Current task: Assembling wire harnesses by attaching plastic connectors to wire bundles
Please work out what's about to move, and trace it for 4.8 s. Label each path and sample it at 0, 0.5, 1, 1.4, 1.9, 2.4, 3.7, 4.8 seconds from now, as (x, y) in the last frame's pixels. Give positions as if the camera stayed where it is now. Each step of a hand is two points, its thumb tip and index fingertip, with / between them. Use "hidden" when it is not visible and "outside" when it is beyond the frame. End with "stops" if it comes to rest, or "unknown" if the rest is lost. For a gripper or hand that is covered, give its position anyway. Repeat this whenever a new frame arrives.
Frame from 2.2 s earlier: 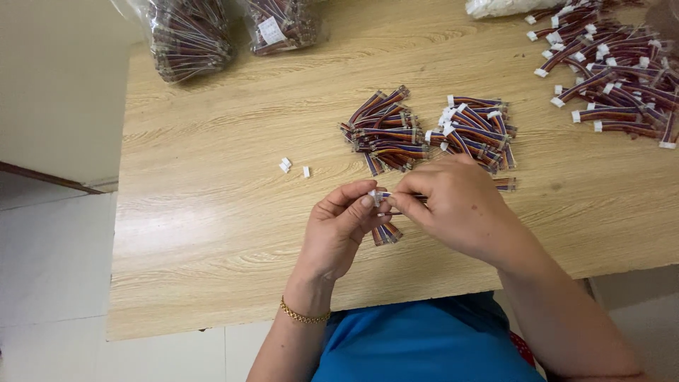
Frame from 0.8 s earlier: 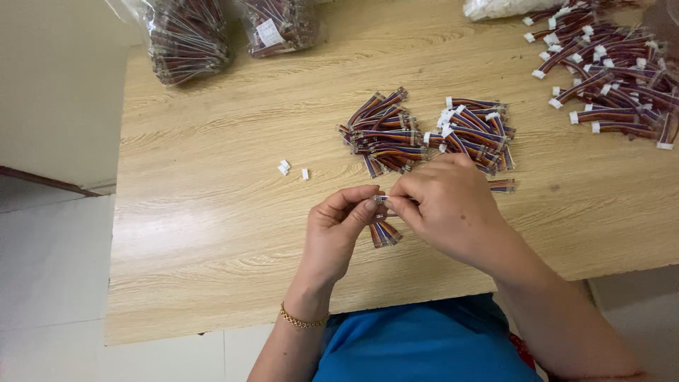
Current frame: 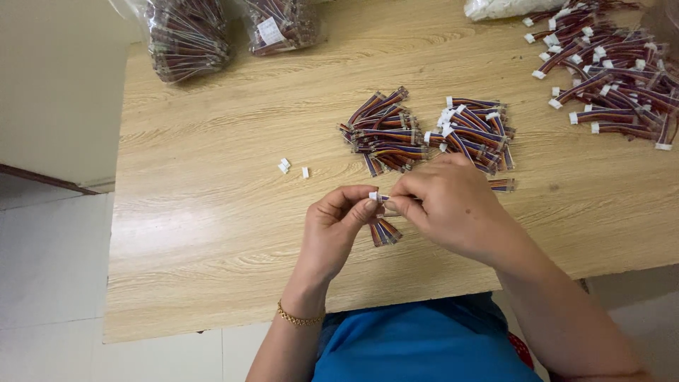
multicolored ribbon wire bundle: (408, 198) (406, 199) (409, 201) (407, 197) (410, 201) (408, 200) (398, 172) (396, 182)
small white plastic connector: (373, 196) (374, 196) (378, 200) (379, 194) (379, 200) (379, 200) (361, 167) (368, 179)
left hand: (374, 202)/(375, 191) (375, 202)/(376, 190) (379, 204)/(380, 193) (380, 200)/(382, 189) (381, 206)/(383, 194) (381, 206)/(385, 196) (356, 186)/(362, 188) (363, 182)/(369, 175)
right hand: (389, 199)/(402, 204) (392, 194)/(403, 201) (397, 194)/(409, 203) (393, 196)/(410, 203) (391, 200)/(404, 208) (387, 200)/(402, 210) (413, 175)/(414, 186) (383, 194)/(391, 199)

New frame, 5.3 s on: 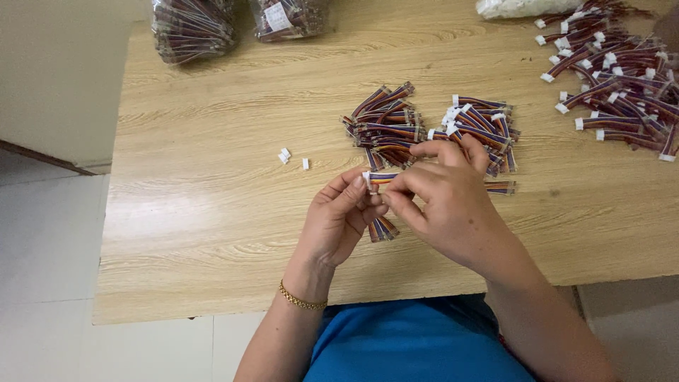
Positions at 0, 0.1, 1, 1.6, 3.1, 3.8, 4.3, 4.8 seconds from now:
multicolored ribbon wire bundle: (397, 179) (399, 180) (402, 183) (402, 183) (402, 176) (484, 180) stops
small white plastic connector: (366, 178) (368, 180) (372, 183) (375, 180) (377, 173) (444, 170) stops
multicolored ribbon wire bundle: (385, 224) (385, 224) (385, 224) (385, 224) (385, 224) (372, 213) (363, 193) (390, 228)
multicolored ribbon wire bundle: (376, 227) (376, 227) (376, 227) (376, 227) (376, 227) (368, 215) (360, 203) (364, 207)
left hand: (362, 183)/(371, 173) (363, 183)/(372, 176) (368, 187)/(374, 176) (373, 187)/(376, 176) (370, 172)/(373, 164) (348, 223)/(349, 211) (356, 216)/(350, 199) (384, 228)/(383, 214)
right hand: (387, 194)/(392, 199) (390, 192)/(398, 199) (394, 192)/(403, 198) (394, 188)/(403, 196) (403, 184)/(396, 185) (376, 237)/(391, 219) (382, 200)/(379, 196) (395, 217)/(388, 210)

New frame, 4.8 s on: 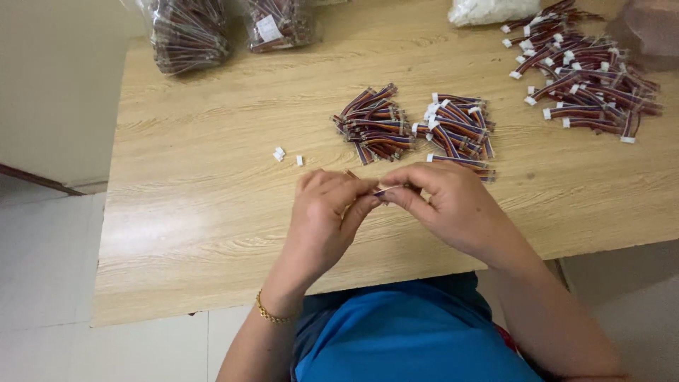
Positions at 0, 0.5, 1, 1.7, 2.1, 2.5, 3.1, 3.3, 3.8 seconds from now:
multicolored ribbon wire bundle: (382, 192) (380, 186) (382, 187) (380, 187) (389, 181) (392, 177) (382, 183) (375, 172) (374, 171)
multicolored ribbon wire bundle: (358, 176) (366, 162) stops
left hand: (377, 200)/(376, 187) (379, 188)/(387, 190) (387, 194)/(389, 191) (380, 190)/(385, 192) (378, 194)/(384, 199) (377, 196)/(383, 199) (373, 190)/(378, 183) (374, 183)/(359, 160) (380, 172)/(380, 176)
right hand: (386, 186)/(380, 182) (398, 166)/(392, 152) (392, 172)/(383, 158) (393, 178)/(385, 163) (399, 164)/(403, 176) (404, 166)/(397, 159) (386, 187)/(389, 199) (387, 179)/(390, 188) (383, 176)/(384, 189)

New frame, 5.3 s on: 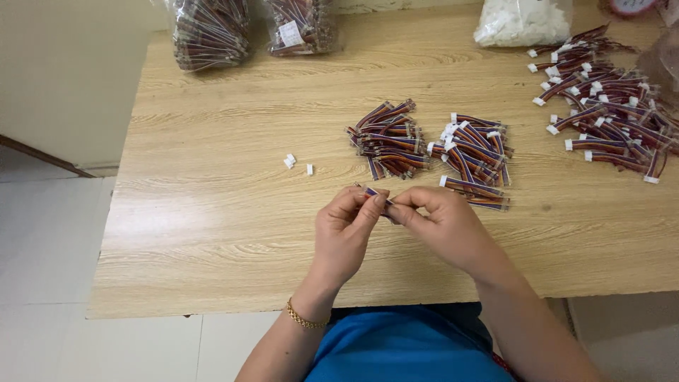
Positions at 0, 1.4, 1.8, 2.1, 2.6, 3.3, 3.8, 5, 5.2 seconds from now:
multicolored ribbon wire bundle: (390, 203) (405, 204) (405, 206) (405, 214) stops

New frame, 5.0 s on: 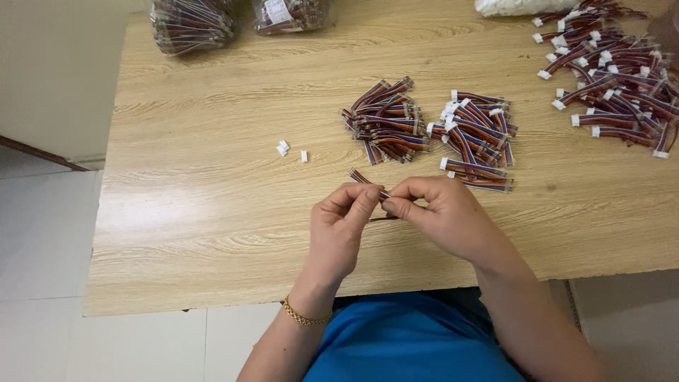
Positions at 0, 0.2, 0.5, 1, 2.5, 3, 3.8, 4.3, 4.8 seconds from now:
small white plastic connector: (304, 156) (304, 156) (304, 156) (304, 156) (304, 156) (321, 169) (357, 199) (361, 201) (363, 201)
left hand: (372, 189)/(378, 190) (374, 190)/(380, 190) (356, 186)/(378, 185) (370, 194)/(375, 196) (316, 159)/(302, 151) (322, 155)/(320, 153) (348, 189)/(361, 183) (351, 192)/(366, 184) (353, 191)/(367, 185)
right hand: (384, 202)/(382, 207) (384, 201)/(380, 207) (389, 195)/(385, 202) (384, 199)/(382, 206) (374, 198)/(373, 202) (379, 189)/(377, 193) (383, 204)/(383, 214) stops

